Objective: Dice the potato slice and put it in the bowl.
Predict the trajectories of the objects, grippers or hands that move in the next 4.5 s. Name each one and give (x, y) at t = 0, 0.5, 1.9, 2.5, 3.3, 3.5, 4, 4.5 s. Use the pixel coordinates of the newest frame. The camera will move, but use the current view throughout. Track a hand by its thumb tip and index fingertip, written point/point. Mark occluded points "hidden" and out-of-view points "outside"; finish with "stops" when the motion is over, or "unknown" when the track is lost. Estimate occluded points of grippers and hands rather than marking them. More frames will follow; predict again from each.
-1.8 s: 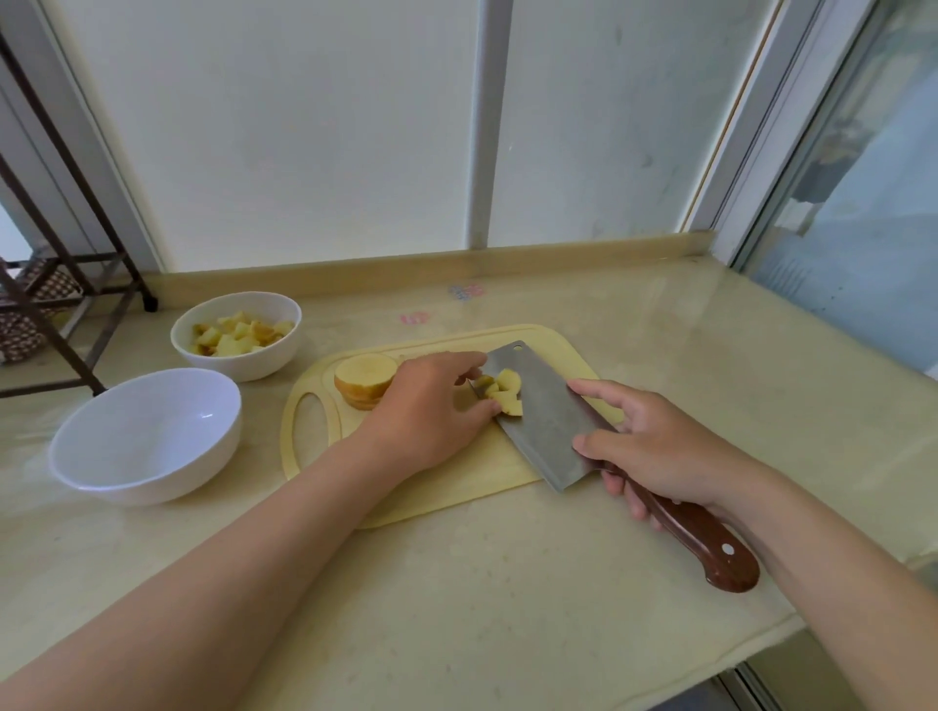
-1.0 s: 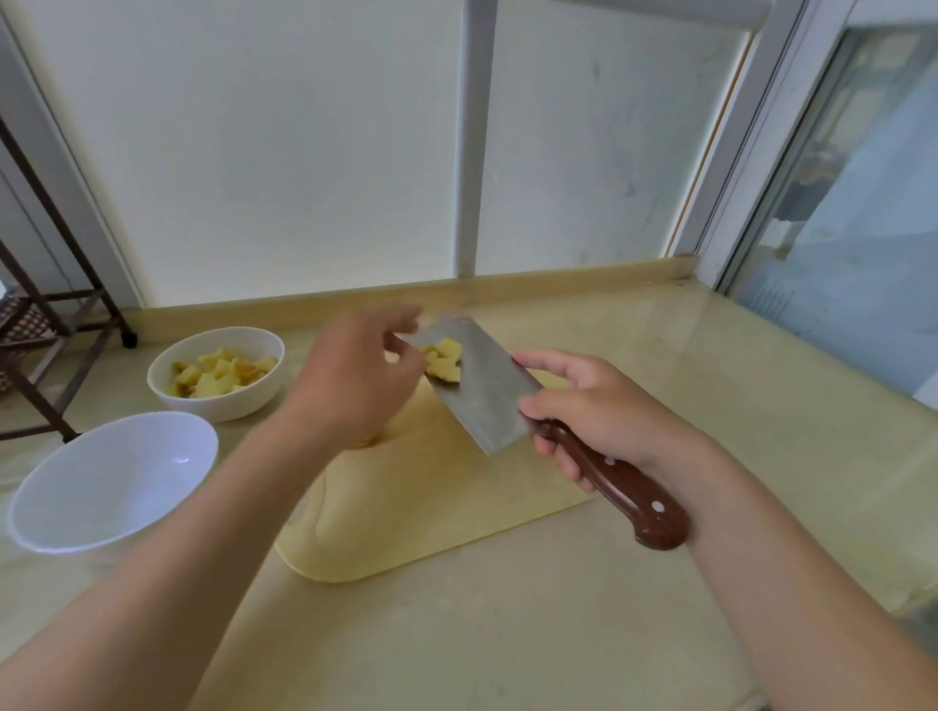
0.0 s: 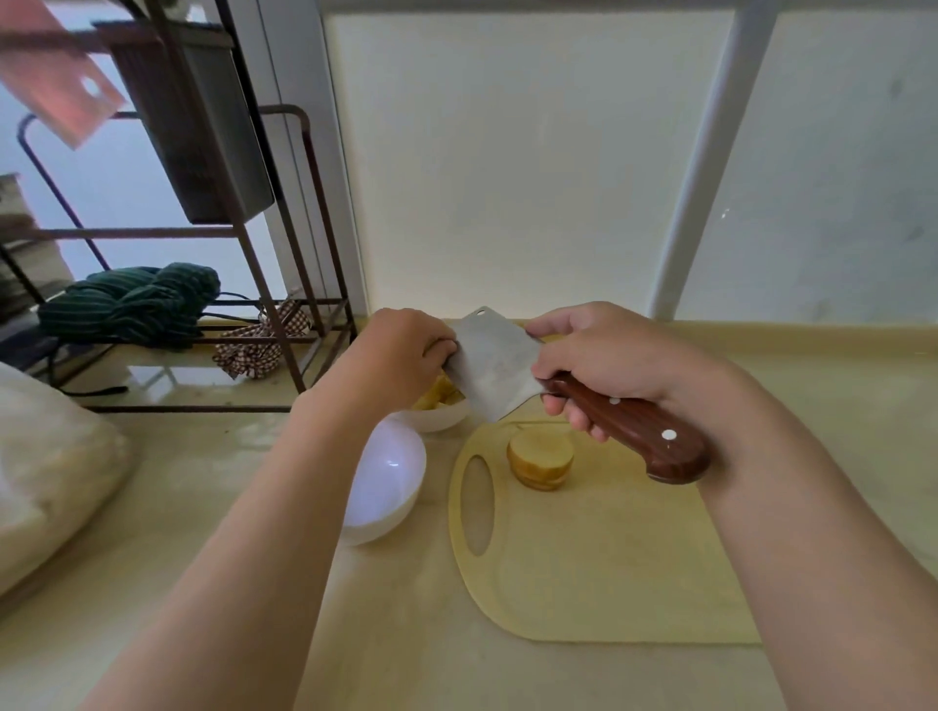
cleaver with brown wooden handle: (516, 374) (559, 356) (652, 317) (711, 299) (812, 523) (782, 514) (783, 512) (791, 561)
round potato slice: (541, 447) (541, 447) (581, 408) (715, 545) stops
left hand: (441, 338)/(446, 354) (438, 325)/(455, 326) (605, 448)/(606, 407) (680, 507)/(660, 459) (738, 572)/(733, 556) (726, 570)/(709, 555) (721, 562)/(711, 554) (726, 565)/(718, 559)
right hand: (538, 369)/(516, 339) (579, 348)/(561, 307) (683, 316)/(665, 309) (744, 299)/(720, 301) (847, 505)/(875, 523) (807, 504)/(837, 526) (847, 532)/(809, 512) (825, 568)/(711, 437)

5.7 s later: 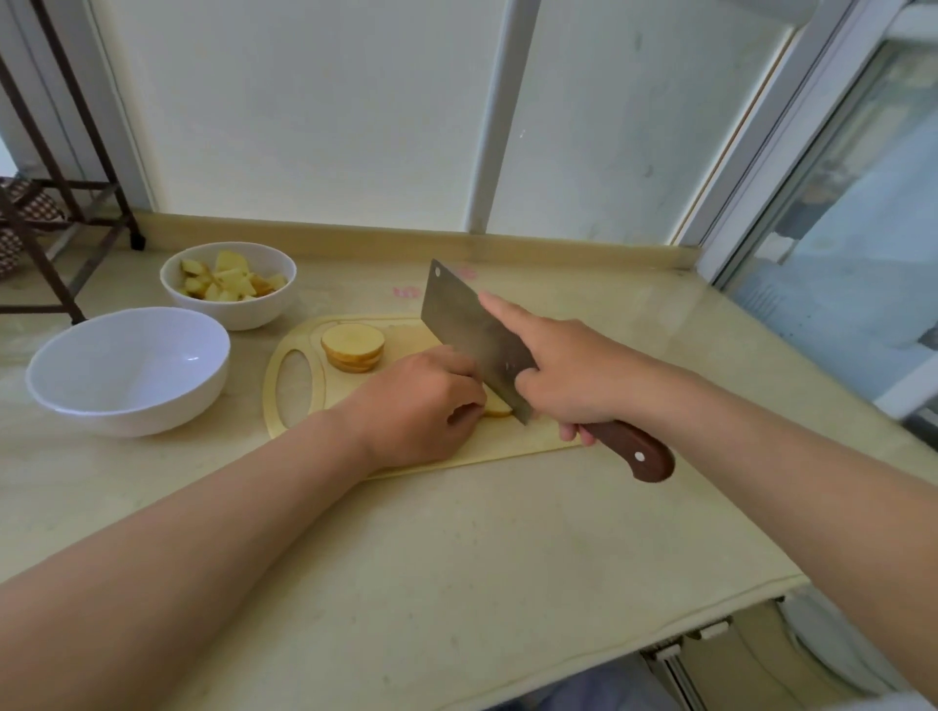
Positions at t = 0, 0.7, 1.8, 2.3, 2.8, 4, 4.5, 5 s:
cleaver with brown wooden handle: (504, 362) (526, 396) (580, 396) (577, 381) (520, 341) (584, 405) (579, 405) (594, 393)
round potato slice: (495, 403) (495, 403) (479, 389) (484, 398) (490, 403) (496, 399) (494, 397) (521, 409)
left hand: (479, 403)/(472, 417) (472, 402)/(474, 410) (484, 407)/(485, 336) (496, 406)/(484, 391) (466, 316)/(496, 319) (494, 416)/(504, 363) (478, 408)/(486, 386) (509, 417)/(502, 418)
right hand: (536, 370)/(472, 284) (548, 400)/(476, 311) (595, 414)/(585, 344) (592, 398)/(575, 341) (531, 359)/(519, 301) (606, 418)/(596, 332) (602, 410)/(578, 325) (623, 402)/(600, 316)

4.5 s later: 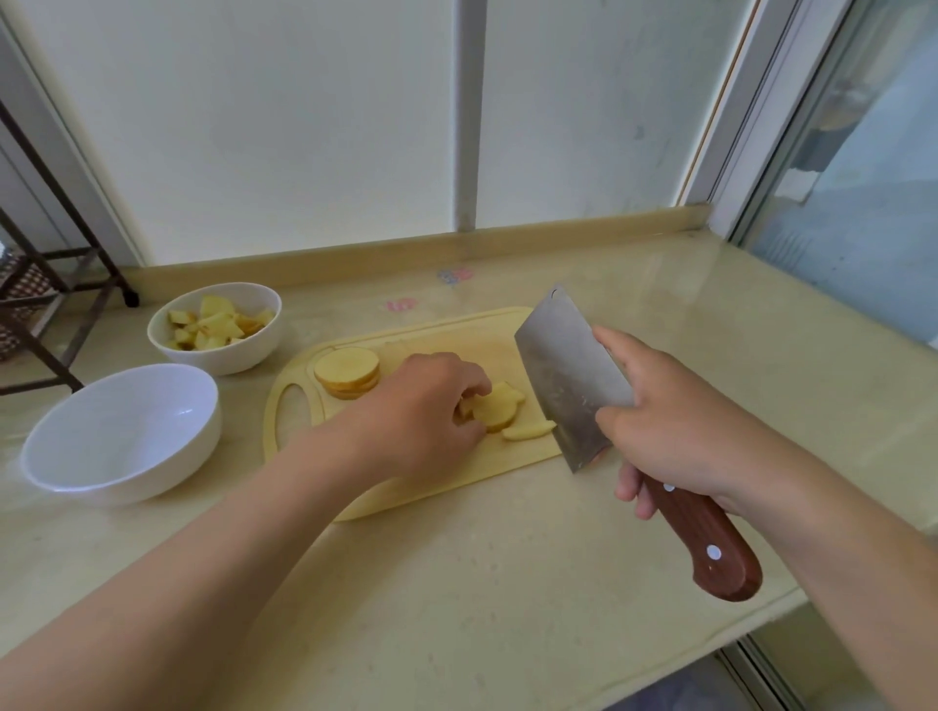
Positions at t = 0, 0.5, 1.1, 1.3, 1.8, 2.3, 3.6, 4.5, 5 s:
cleaver with brown wooden handle: (589, 402) (604, 386) (601, 390) (595, 395) (561, 389) (555, 386) (511, 382) (553, 416) (496, 371)
round potato slice: (495, 406) (524, 418) (493, 404) (492, 402) (490, 404) (491, 412) stops
left hand: (483, 418)/(490, 393) (516, 425)/(509, 425) (461, 391)/(480, 366) (500, 416)/(489, 377) (497, 418)/(488, 379) (502, 412)/(497, 355) (483, 424)/(487, 425) (474, 420)/(476, 431) (471, 422)/(468, 427)
right hand: (614, 404)/(576, 315) (637, 392)/(599, 302) (635, 395)/(599, 307) (627, 399)/(594, 308) (586, 391)/(526, 302) (586, 381)/(524, 298) (543, 390)/(481, 297) (582, 403)/(503, 313) (529, 370)/(471, 279)

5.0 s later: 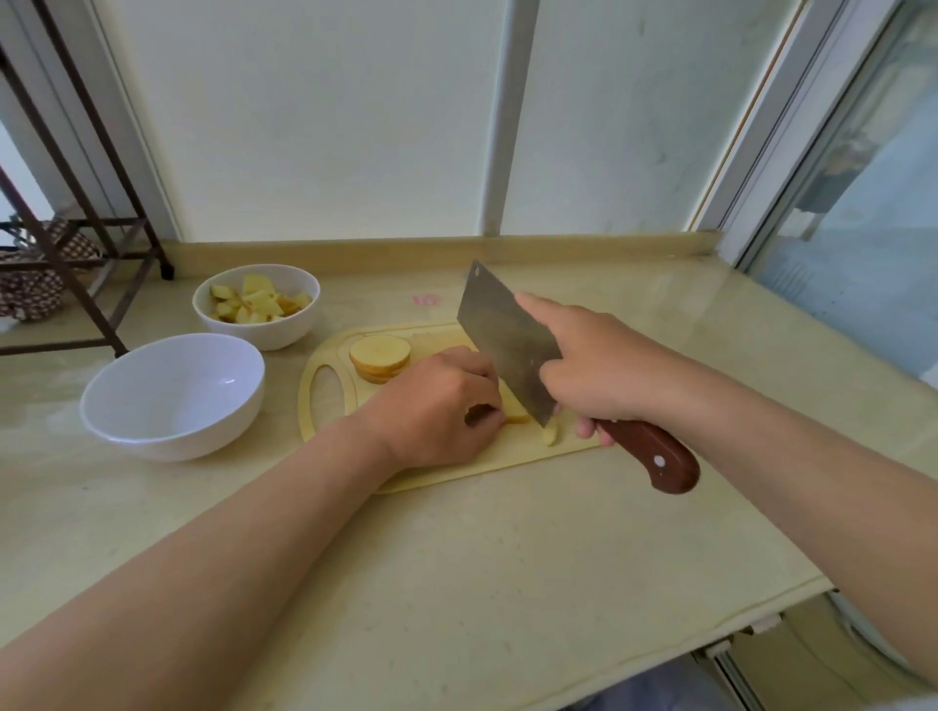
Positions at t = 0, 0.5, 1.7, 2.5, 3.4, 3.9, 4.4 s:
cleaver with brown wooden handle: (528, 367) (548, 405) (641, 427) (546, 391) (531, 375) (402, 323) (327, 320)
left hand: (499, 413)/(495, 418) (492, 417)/(498, 422) (548, 459)/(512, 335) (535, 390)/(528, 336) (507, 344)/(511, 349) (379, 272)/(397, 278) (160, 319)/(170, 351)
right hand: (560, 367)/(510, 279) (577, 408)/(519, 308) (661, 448)/(655, 367) (544, 413)/(545, 341) (536, 385)/(527, 325) (416, 324)/(394, 259) (360, 326)/(331, 272)

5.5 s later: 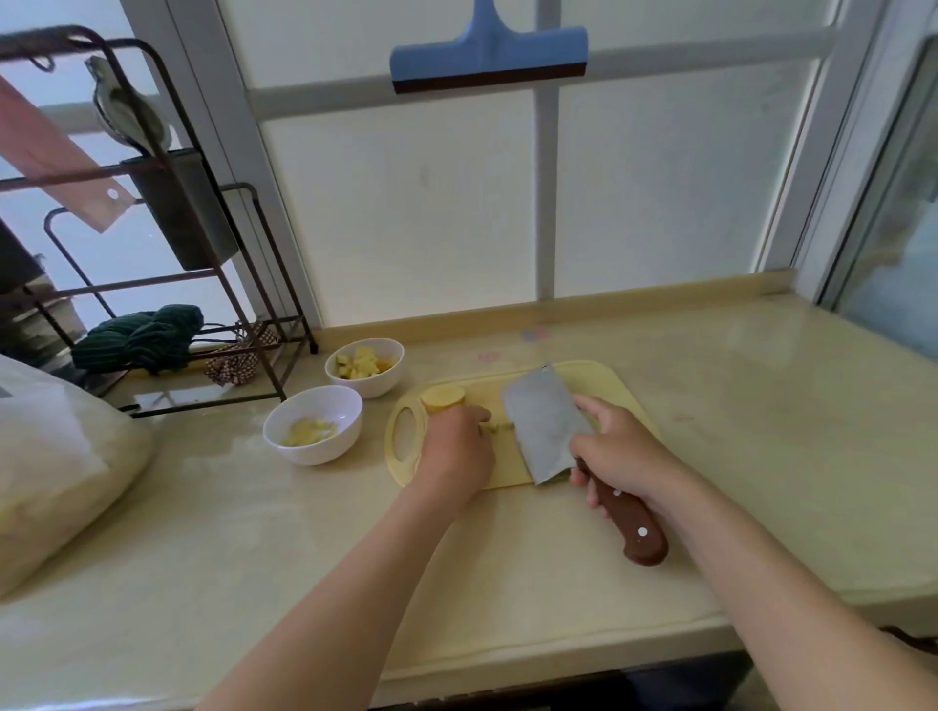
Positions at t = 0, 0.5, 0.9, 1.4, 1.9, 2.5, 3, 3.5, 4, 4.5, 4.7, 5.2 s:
cleaver with brown wooden handle: (558, 440) (555, 441) (453, 397) (407, 391) (504, 370) (602, 401) (598, 406) (619, 390) (628, 385) (622, 392) (615, 395) (581, 393)
round potato slice: (443, 396) (443, 396) hidden hidden hidden (451, 401) (449, 396) (524, 398) (547, 432) (561, 436) (562, 425) (562, 425)
left hand: (476, 426)/(483, 410) (494, 422)/(508, 430) (403, 374)/(408, 393) (281, 405)/(304, 402) (422, 337)/(496, 344) (458, 417)/(451, 374) (459, 401)/(447, 372) (531, 396)/(524, 400) (529, 438)/(544, 412) (554, 450)/(560, 425) (550, 447)/(553, 440) (555, 430)/(560, 433)
right hand: (585, 448)/(557, 391) (578, 451)/(546, 396) (471, 400)/(456, 349) (430, 395)/(405, 354) (525, 386)/(511, 338) (620, 416)/(617, 371) (616, 418)/(615, 366) (633, 409)/(618, 384) (638, 404)/(620, 382) (642, 406)/(630, 368) (639, 392)/(602, 334) (601, 388)/(557, 339)

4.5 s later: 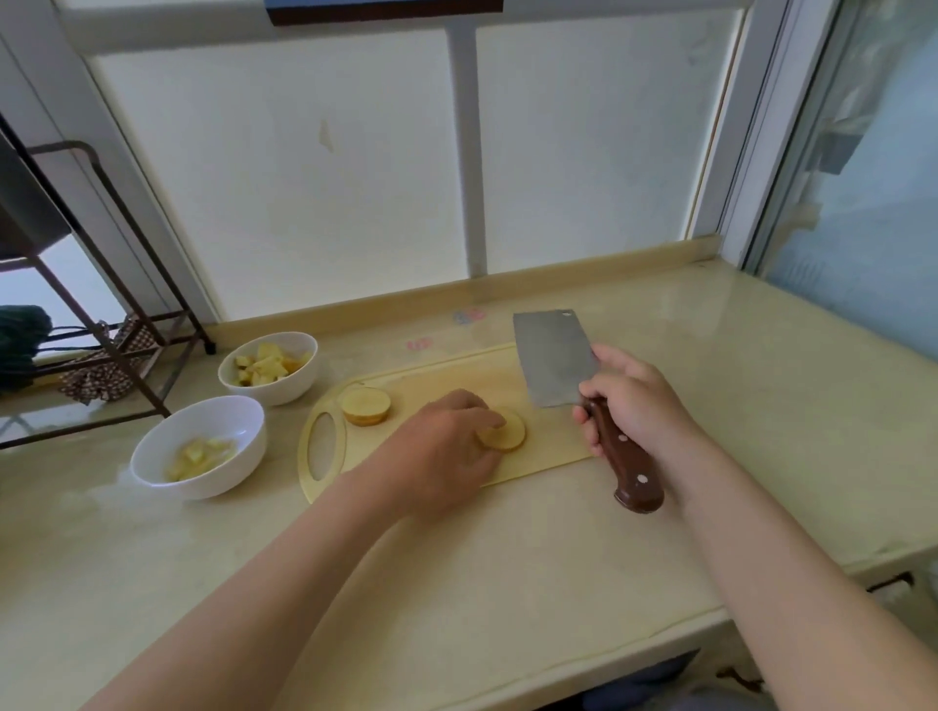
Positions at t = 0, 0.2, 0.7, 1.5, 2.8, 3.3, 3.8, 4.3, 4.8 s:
cleaver with brown wooden handle: (566, 377) (558, 383) (521, 383) (517, 380) (510, 391) (490, 379) (507, 393) (487, 385) (494, 389)
left hand: (496, 450)/(501, 419) (492, 446)/(494, 437) (496, 426)/(501, 428) (494, 420)/(494, 429) (483, 417)/(485, 428) (479, 420)/(479, 433) (478, 417)/(480, 426) (474, 422)/(474, 434) (470, 415)/(470, 426)
right hand: (587, 392)/(572, 350) (583, 379)/(541, 315) (542, 376)/(492, 323) (546, 385)/(485, 316) (540, 393)/(476, 325) (515, 378)/(453, 309) (531, 399)/(477, 323) (512, 387)/(448, 322) (520, 397)/(469, 319)

